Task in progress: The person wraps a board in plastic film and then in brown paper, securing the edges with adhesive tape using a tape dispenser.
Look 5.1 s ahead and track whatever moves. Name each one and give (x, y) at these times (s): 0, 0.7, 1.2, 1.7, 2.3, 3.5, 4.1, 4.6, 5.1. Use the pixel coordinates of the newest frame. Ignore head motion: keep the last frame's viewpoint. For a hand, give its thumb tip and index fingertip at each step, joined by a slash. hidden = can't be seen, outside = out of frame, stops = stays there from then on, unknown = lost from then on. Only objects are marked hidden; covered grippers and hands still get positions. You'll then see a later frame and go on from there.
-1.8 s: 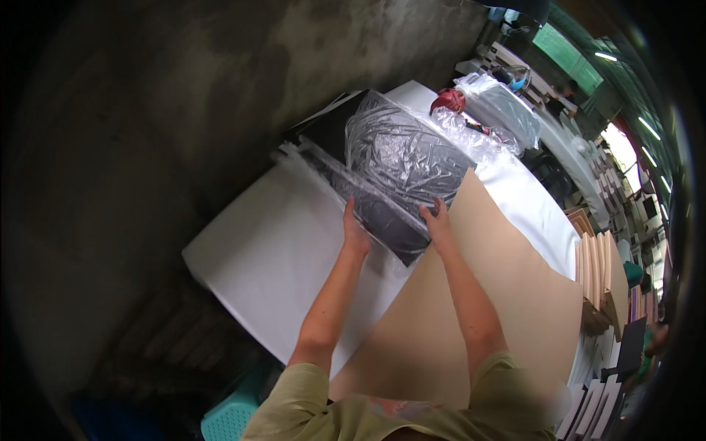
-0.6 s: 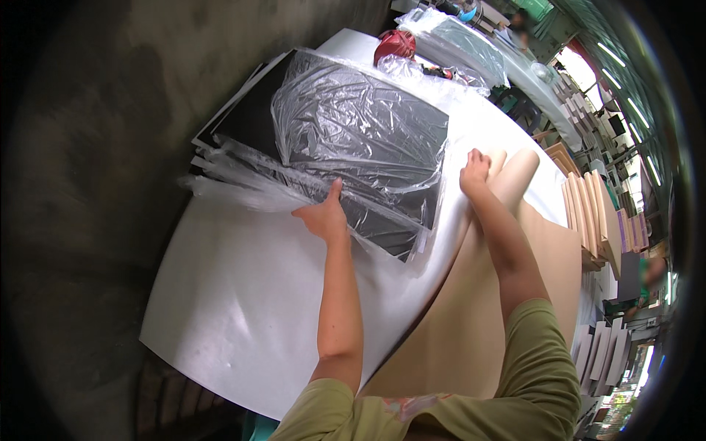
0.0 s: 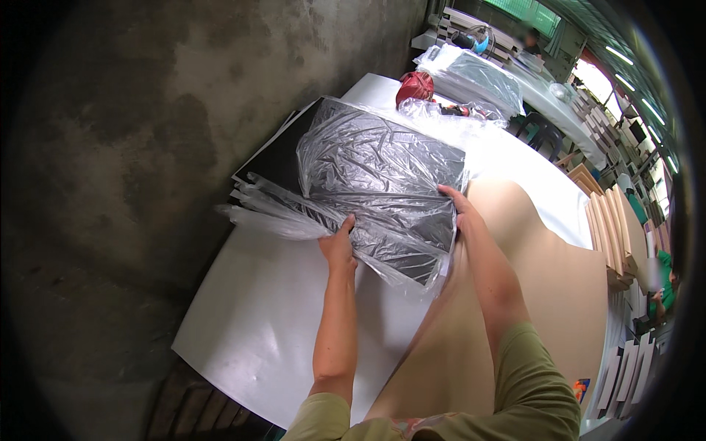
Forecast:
black boards in plastic film: (359, 187) (402, 307) (454, 381) (484, 418) (225, 173) (627, 330) hidden hidden (602, 349)
left hand: (352, 218)/(335, 216) (364, 352)/(358, 342) outside outside (142, 332)/(76, 274) (570, 360)/(545, 309) unknown
right hand: (436, 186)/(431, 192) (492, 304)/(484, 304) (538, 366)/(526, 359) (587, 355)/(567, 327) (416, 138)/(393, 105) unknown

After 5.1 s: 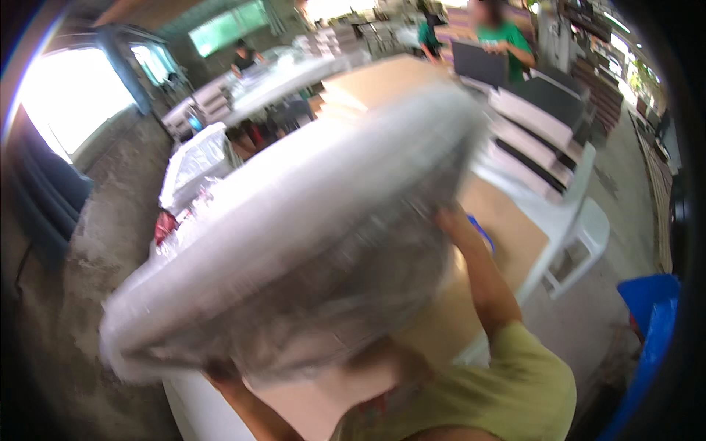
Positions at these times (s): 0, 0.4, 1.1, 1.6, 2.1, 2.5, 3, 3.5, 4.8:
black boards in plastic film: (314, 254) (313, 237) (312, 224) (319, 224) (296, 213) (319, 210) (285, 191) (335, 267) (343, 269)
brown paper sheet: (425, 325) (425, 325) (425, 325) (425, 325) (425, 325) (425, 325) (425, 325) (425, 325) (277, 289)
left hand: (208, 363)/(190, 337) (193, 347)/(183, 332) (214, 304)/(205, 298) (226, 301)/(220, 296) (224, 316)/(224, 309) (245, 323)/(233, 319) (260, 320)/(242, 309) (304, 297)/(304, 316) (220, 359)/(221, 365)
right hand: (431, 221)/(419, 193) (420, 199)/(404, 183) (395, 222)/(391, 177) (404, 213)/(378, 172) (377, 226)/(375, 194) (401, 243)/(394, 203) (378, 218)/(383, 206) (383, 230)/(400, 234) (384, 226)/(394, 233)

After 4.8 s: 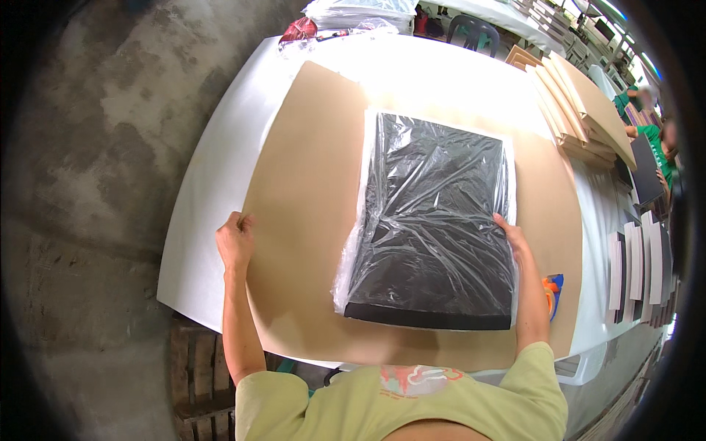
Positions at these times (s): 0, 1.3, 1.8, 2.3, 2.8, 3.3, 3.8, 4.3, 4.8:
black boards in plastic film: (436, 220) (433, 221) (436, 222) (482, 238) (495, 235) (504, 228) stops
brown paper sheet: (408, 220) (418, 230) (459, 239) (439, 227) (450, 227) (432, 233) (444, 230) (443, 245) (518, 249)
orange and blue tape dispenser: (549, 297) (549, 297) (549, 297) (549, 297) (549, 297) (549, 297) (549, 297) (549, 297) (534, 296)
left hand: (248, 218)/(244, 225) (231, 212)/(227, 208) (271, 219)/(258, 201) (469, 262)/(471, 221) (482, 264)/(481, 234) (492, 269)/(486, 244) (372, 177)/(363, 183) (431, 277)/(425, 242) (413, 268)/(413, 237)
right hand: (496, 217)/(493, 227) (495, 216)/(490, 226) (494, 217)/(490, 228) (490, 215)/(490, 225) (493, 219)/(496, 232) (478, 223)/(516, 215) (483, 230)/(518, 222) (487, 229)/(523, 221) (541, 305)/(554, 289)

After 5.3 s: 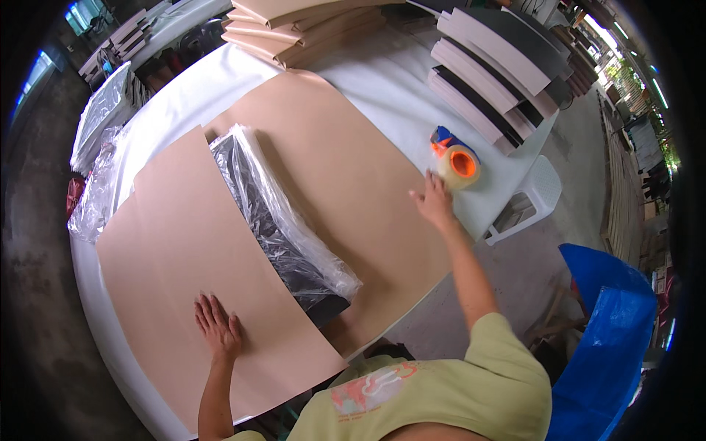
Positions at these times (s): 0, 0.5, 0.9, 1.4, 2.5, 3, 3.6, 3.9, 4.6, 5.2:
brown paper sheet: (270, 243) (283, 231) (276, 237) (280, 239) (257, 247) (274, 236) (266, 237) (267, 243) (271, 236) (271, 236)
orange and blue tape dispenser: (456, 160) (456, 160) (456, 160) (456, 160) (455, 163) (344, 213) (180, 205) (178, 203) (170, 213) (149, 207)
left hand: (232, 317)/(210, 297) (238, 316)/(216, 294) (244, 322)/(225, 295) (226, 294)/(222, 297) (214, 304)/(204, 276) (226, 297)/(215, 269) (225, 307)/(213, 278) (224, 310)/(213, 281) (147, 215)/(153, 202) (89, 152)/(92, 139)
right hand: (419, 188)/(427, 168) (381, 205)/(384, 200) (231, 331)/(239, 325) (239, 341)/(245, 337) (469, 163)/(483, 119) (371, 215)/(364, 194) (184, 220)/(208, 198) (181, 222)/(205, 199) (174, 232)/(179, 214) (164, 230)/(144, 215)

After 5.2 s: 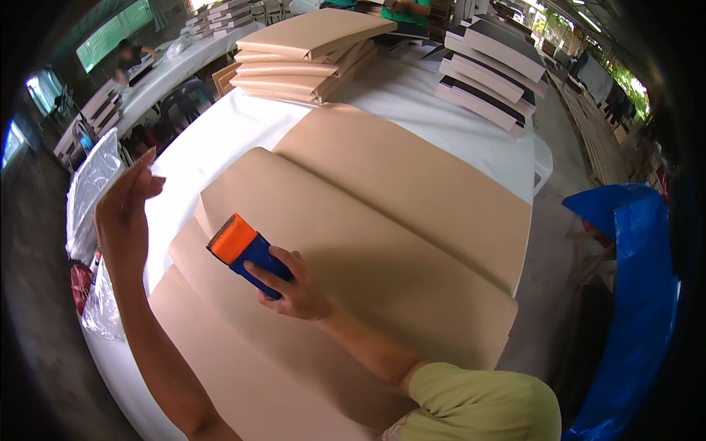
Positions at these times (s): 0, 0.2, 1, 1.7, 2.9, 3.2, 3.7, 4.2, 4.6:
brown paper sheet: (342, 276) (342, 276) (342, 276) (342, 277) (340, 286) (348, 303) (362, 319) (368, 329) (367, 323)
orange and blue tape dispenser: (248, 257) (240, 257) (279, 342) (301, 338) (487, 239) (462, 205) (471, 206) stops
left hand: (145, 177)/(145, 158) (169, 186)/(155, 169) (256, 268)/(237, 248) (285, 290)/(284, 269) (380, 351)/(346, 324) (422, 379)/(406, 360) (407, 406)/(395, 368) (384, 426)/(385, 388) (373, 418)/(389, 399)
right hand: (262, 288)/(246, 268) (265, 292)/(241, 261) (291, 335)/(283, 311) (296, 338)/(284, 309) (501, 224)/(487, 218) (471, 204)/(481, 186) outside (428, 403)/(430, 392) (477, 360)/(473, 351)

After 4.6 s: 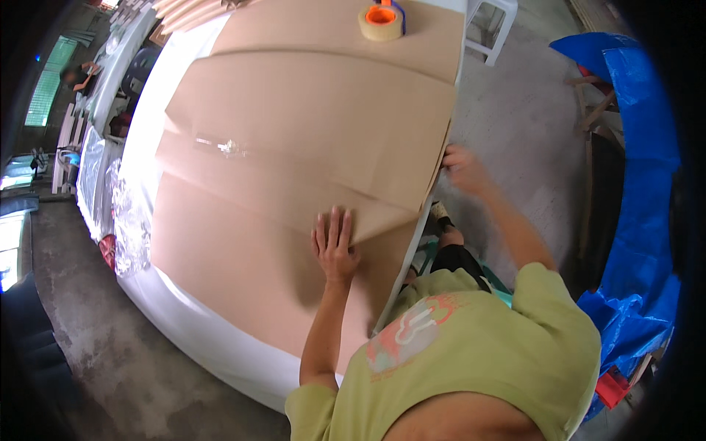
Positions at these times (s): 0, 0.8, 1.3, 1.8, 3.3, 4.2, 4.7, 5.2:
brown paper sheet: (309, 143) (306, 126) (303, 143) (306, 144) (287, 147) (295, 110) (296, 130) (285, 129)
left hand: (346, 244)/(346, 212) (355, 244)/(314, 256) (441, 199)/(428, 193) (327, 220)/(316, 258) (373, 169)/(341, 151) (366, 185)/(341, 162) (366, 242)/(349, 205) (334, 195)/(316, 203)
right hand: (446, 168)/(438, 158) (396, 99)/(377, 71) (460, 141)/(442, 132) (393, 72)/(393, 54) (389, 144)/(353, 141) (395, 110)/(378, 115) (396, 102)/(390, 104) (385, 102)/(382, 97)

